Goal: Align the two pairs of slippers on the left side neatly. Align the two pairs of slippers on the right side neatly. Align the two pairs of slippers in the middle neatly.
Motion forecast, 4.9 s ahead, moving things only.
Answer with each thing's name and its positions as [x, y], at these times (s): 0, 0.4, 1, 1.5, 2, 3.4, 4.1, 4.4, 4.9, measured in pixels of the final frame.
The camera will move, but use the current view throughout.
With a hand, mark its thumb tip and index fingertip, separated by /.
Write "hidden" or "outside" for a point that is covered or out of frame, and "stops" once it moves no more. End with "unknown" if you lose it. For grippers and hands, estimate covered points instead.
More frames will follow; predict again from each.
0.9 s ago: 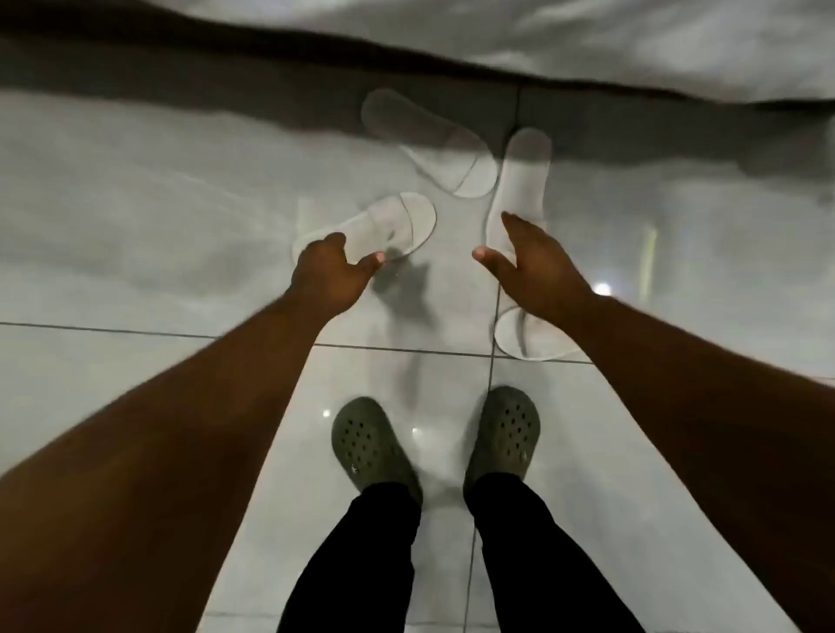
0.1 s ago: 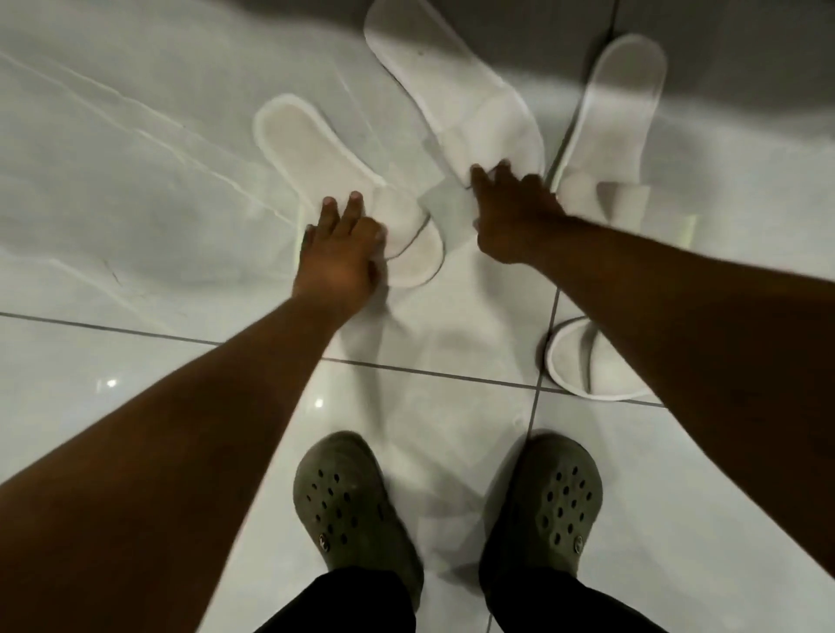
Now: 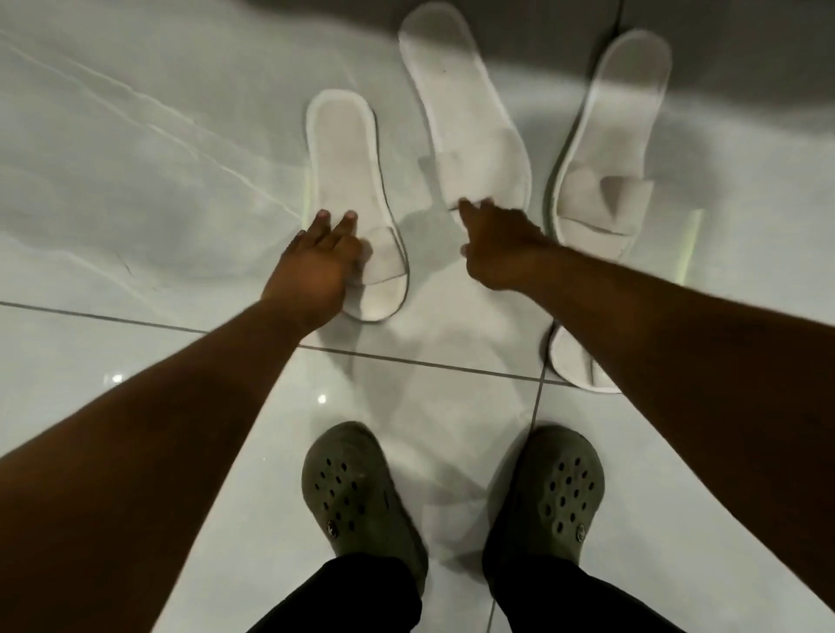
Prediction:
white open-toe slipper: [355, 205] [338, 181] [318, 202] [317, 190] [317, 190] [287, 203] [109, 196] [133, 195] hidden
white open-toe slipper: [466, 124] [473, 176] [396, 225] [401, 211] [401, 211] [381, 222] [233, 202] [244, 225] [244, 225]
white open-toe slipper: [608, 150] [608, 150] [608, 150] [608, 150] [591, 195] [588, 252] [588, 252] [588, 252] [606, 256]
white open-toe slipper: [581, 363] [581, 363] [581, 363] [650, 348] [698, 302] [677, 263] [677, 263] [677, 263] [673, 275]
left hand: [333, 274]/[357, 236] [294, 249]/[339, 197] [301, 289]/[314, 228] [502, 277]/[510, 196] [587, 294]/[611, 223] [296, 290]/[295, 215] [171, 292]/[155, 202] [482, 347]/[488, 233] [594, 342]/[622, 255]
right hand: [469, 246]/[463, 204] [464, 251]/[463, 161] [409, 289]/[379, 216] [603, 350]/[681, 345] [657, 362]/[724, 302] [371, 314]/[375, 226] [225, 281]/[256, 194] [575, 309]/[649, 233] [649, 338]/[683, 278]

